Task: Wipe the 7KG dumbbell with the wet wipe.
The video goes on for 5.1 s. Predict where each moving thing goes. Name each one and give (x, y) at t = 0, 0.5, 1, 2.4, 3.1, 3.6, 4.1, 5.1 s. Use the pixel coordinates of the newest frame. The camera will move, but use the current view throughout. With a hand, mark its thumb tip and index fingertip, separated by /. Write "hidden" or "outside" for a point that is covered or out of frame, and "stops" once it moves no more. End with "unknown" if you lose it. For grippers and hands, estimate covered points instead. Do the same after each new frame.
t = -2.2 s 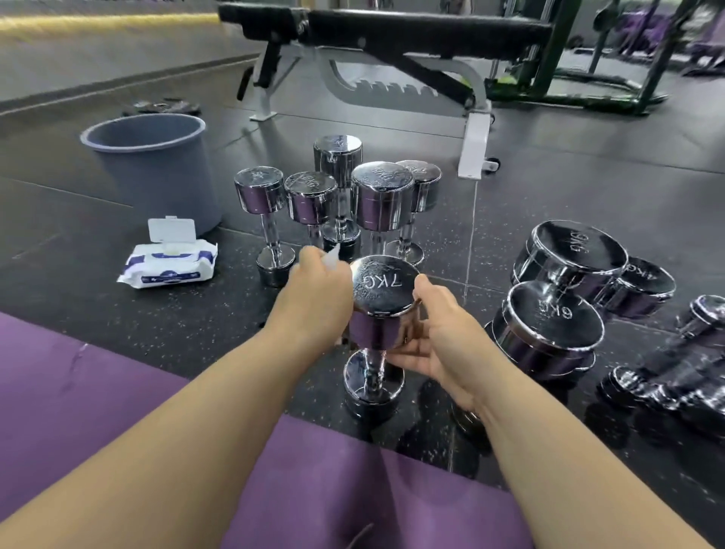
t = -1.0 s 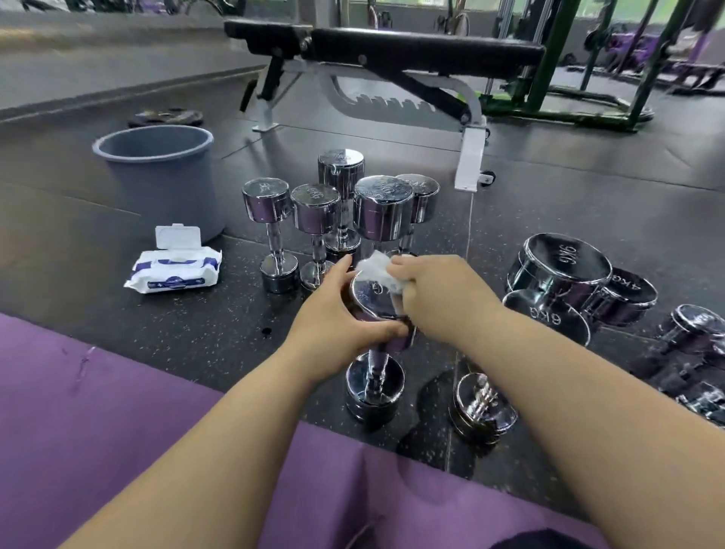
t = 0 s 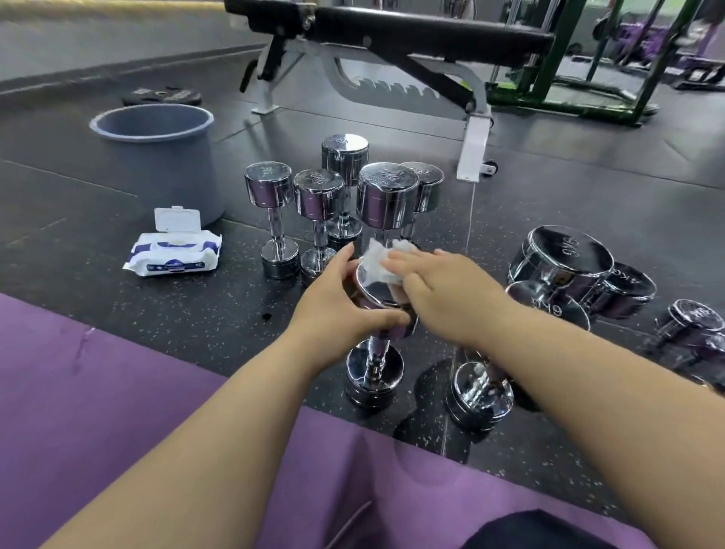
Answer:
chrome 7KG dumbbell: (378, 334) (378, 332) (383, 327) (390, 330) (390, 330) (390, 330) (390, 330) (390, 323)
white wet wipe: (383, 260) (363, 272) (400, 278) (418, 236) (436, 239) (423, 247) (426, 237) (448, 276)
left hand: (409, 327)/(366, 249) (407, 321)/(358, 242) (410, 323)/(368, 242) (438, 237)/(415, 239) (405, 257)/(404, 257) (356, 245)/(356, 229) (324, 235)/(321, 233) (370, 244)/(378, 233)
right hand: (406, 268)/(378, 250) (398, 296)/(359, 275) (421, 310)/(395, 275) (417, 261)/(424, 259) (450, 229)/(441, 236) (488, 248)/(482, 219) (501, 229)/(499, 229) (427, 276)/(429, 268)

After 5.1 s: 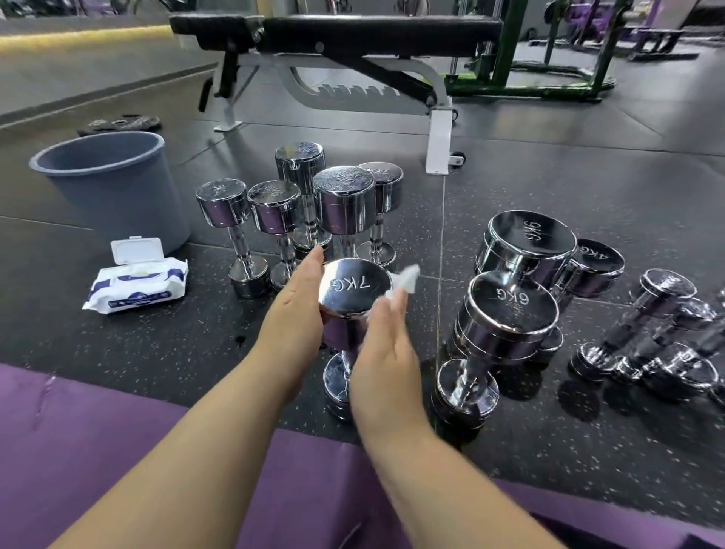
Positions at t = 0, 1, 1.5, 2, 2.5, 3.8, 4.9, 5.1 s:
white wet wipe: (404, 280) (407, 311) (387, 343) (360, 361) (307, 330) (391, 328) (333, 352) (308, 315)
left hand: (319, 256)/(330, 242) (301, 251)/(334, 255) (326, 354)/(339, 357) (354, 363)/(366, 359) (310, 317)/(312, 323) (307, 276)/(334, 298) (319, 340)/(341, 339) (319, 320)/(323, 315)
right hand: (378, 283)/(387, 273) (379, 291)/(372, 294) (385, 331)/(385, 331) (376, 363)/(364, 350) (399, 322)/(389, 311) (389, 291)/(360, 293) (363, 361)/(359, 340) (377, 342)/(367, 323)

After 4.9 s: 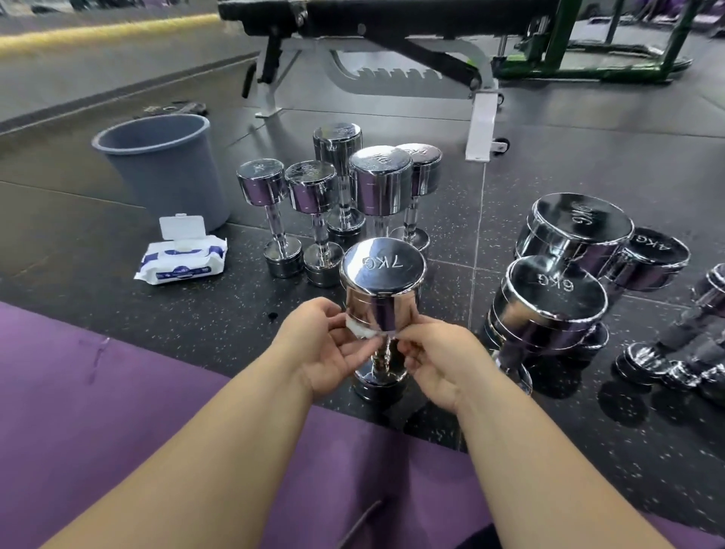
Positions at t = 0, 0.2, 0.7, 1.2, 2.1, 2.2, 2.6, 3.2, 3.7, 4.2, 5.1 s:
chrome 7KG dumbbell: (382, 318) (381, 319) (380, 314) (381, 313) (379, 316) (381, 317) (379, 316) (379, 318) (377, 317) (332, 289) (275, 328)
white wet wipe: (361, 329) (338, 291) (355, 263) (372, 237) (409, 326) (423, 314) (378, 336) (348, 320) (316, 301) (285, 283) (286, 302)
left hand: (348, 316)/(370, 317) (349, 297)/(354, 292) (336, 264)/(358, 273) (320, 220)/(366, 234) (332, 279)/(359, 290) (340, 293)/(363, 298) (332, 266)/(357, 282) (340, 312)/(352, 300) (335, 247)/(351, 272) (262, 219)/(288, 239) (297, 326)/(317, 325)
right hand: (391, 340)/(388, 319) (406, 323)/(397, 302) (432, 266)/(404, 267) (406, 234)/(371, 248) (397, 334)/(389, 316) (401, 330)/(394, 309) (391, 344)/(372, 325) (394, 338)/(387, 318) (412, 303)/(395, 296) (328, 307)/(331, 284) (318, 305)/(323, 319)

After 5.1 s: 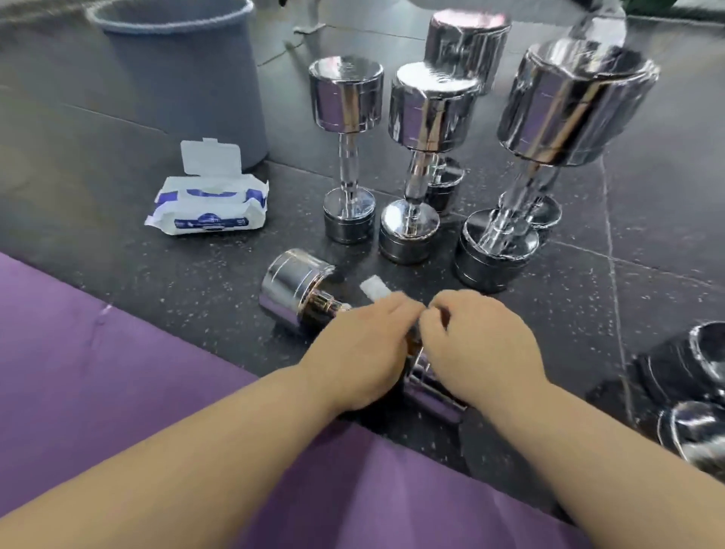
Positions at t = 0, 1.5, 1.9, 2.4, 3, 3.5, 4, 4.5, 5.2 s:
chrome 7KG dumbbell: (357, 329) (386, 309) (379, 309) (382, 302) (383, 298) (380, 297) (392, 292) (408, 275) (410, 275)
white wet wipe: (376, 290) (323, 330) (344, 327) (370, 324) (399, 304) (443, 293) (442, 299) (480, 255) (468, 265)
left hand: (399, 334)/(416, 328) (367, 288)/(371, 288) (410, 317)/(430, 305) (360, 309)/(362, 307) (401, 325)/(399, 313) (442, 290)/(448, 321) (439, 307)/(444, 326) (451, 288)/(479, 265) (463, 261)/(462, 309)
right hand: (430, 303)/(431, 323) (474, 294)/(477, 317) (473, 294)/(475, 317) (476, 295)/(480, 318) (477, 296)/(481, 321) (477, 294)/(481, 320) (508, 290)/(478, 305) (512, 314)/(504, 311) (526, 293)/(511, 275)

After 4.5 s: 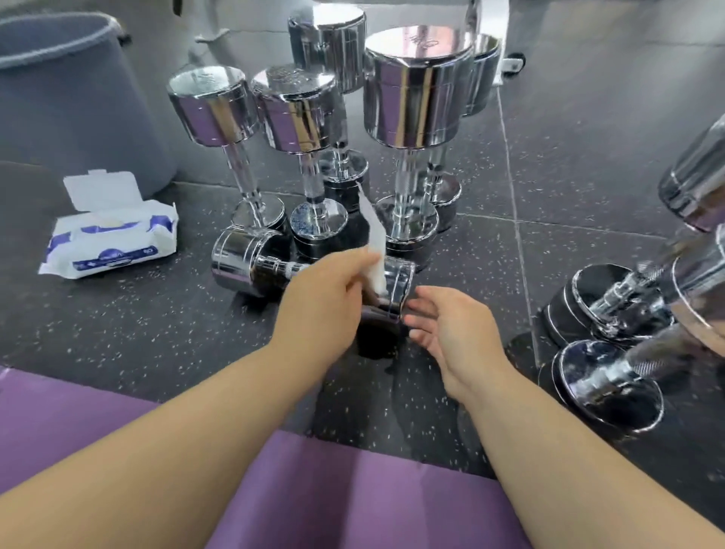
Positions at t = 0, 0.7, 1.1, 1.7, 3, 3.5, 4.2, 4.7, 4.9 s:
chrome 7KG dumbbell: (308, 275) (312, 274) (309, 277) (281, 334) (287, 317) (298, 298) (301, 288) (296, 287) (296, 289)
white wet wipe: (374, 243) (361, 255) (355, 255) (384, 295) (341, 301) (346, 304) (393, 288) (340, 273) (354, 304)
left hand: (352, 280)/(376, 252) (358, 251)/(360, 299) (360, 246)/(365, 299) (345, 282)/(339, 311) (318, 308)/(316, 315) (327, 296)/(336, 298) (341, 279)/(347, 282) (320, 282)/(320, 285) (322, 300)/(339, 306)
right hand: (420, 292)/(411, 291) (427, 270)/(410, 256) (440, 280)/(422, 264) (414, 288)/(395, 279) (357, 329)/(352, 319) (372, 350)/(354, 340) (426, 276)/(410, 238) (372, 281)/(368, 281) (365, 336)/(361, 284)

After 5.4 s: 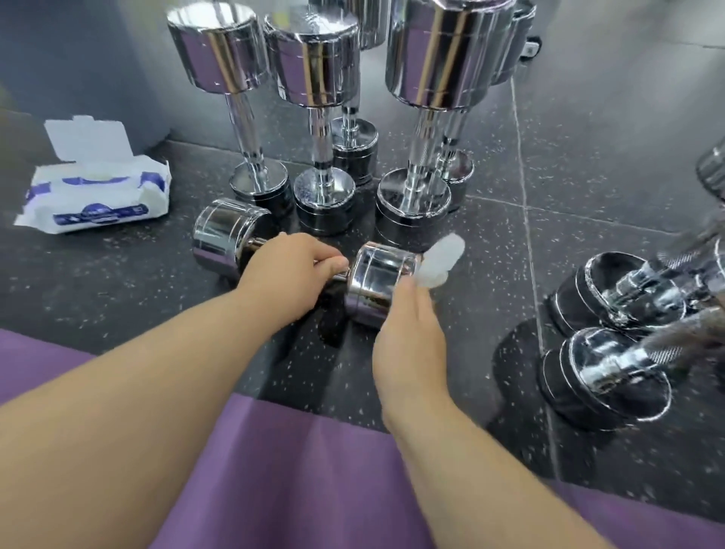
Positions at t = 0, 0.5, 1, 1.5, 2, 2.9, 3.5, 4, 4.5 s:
chrome 7KG dumbbell: (304, 263) (306, 259) (305, 264) (312, 261) (397, 259) (393, 256) (395, 260) (404, 261) (406, 260)
white wet wipe: (438, 261) (443, 258) (416, 326) (394, 325) (464, 234) (421, 268) (368, 272) (380, 291) (347, 267)
left hand: (342, 252)/(347, 256) (343, 243)/(350, 249) (340, 241)/(354, 264) (423, 275)/(369, 258) (452, 191)/(429, 207) (323, 257)/(373, 256) (343, 270)/(359, 260) (366, 281)/(372, 244) (374, 277)/(369, 249)
right hand: (403, 277)/(377, 271) (419, 257)/(387, 260) (429, 319)/(412, 320) (402, 313)/(410, 287) (460, 222)/(447, 199) (473, 223)/(430, 226) (388, 297)/(389, 225) (420, 319)/(405, 230) (453, 289)/(433, 221)

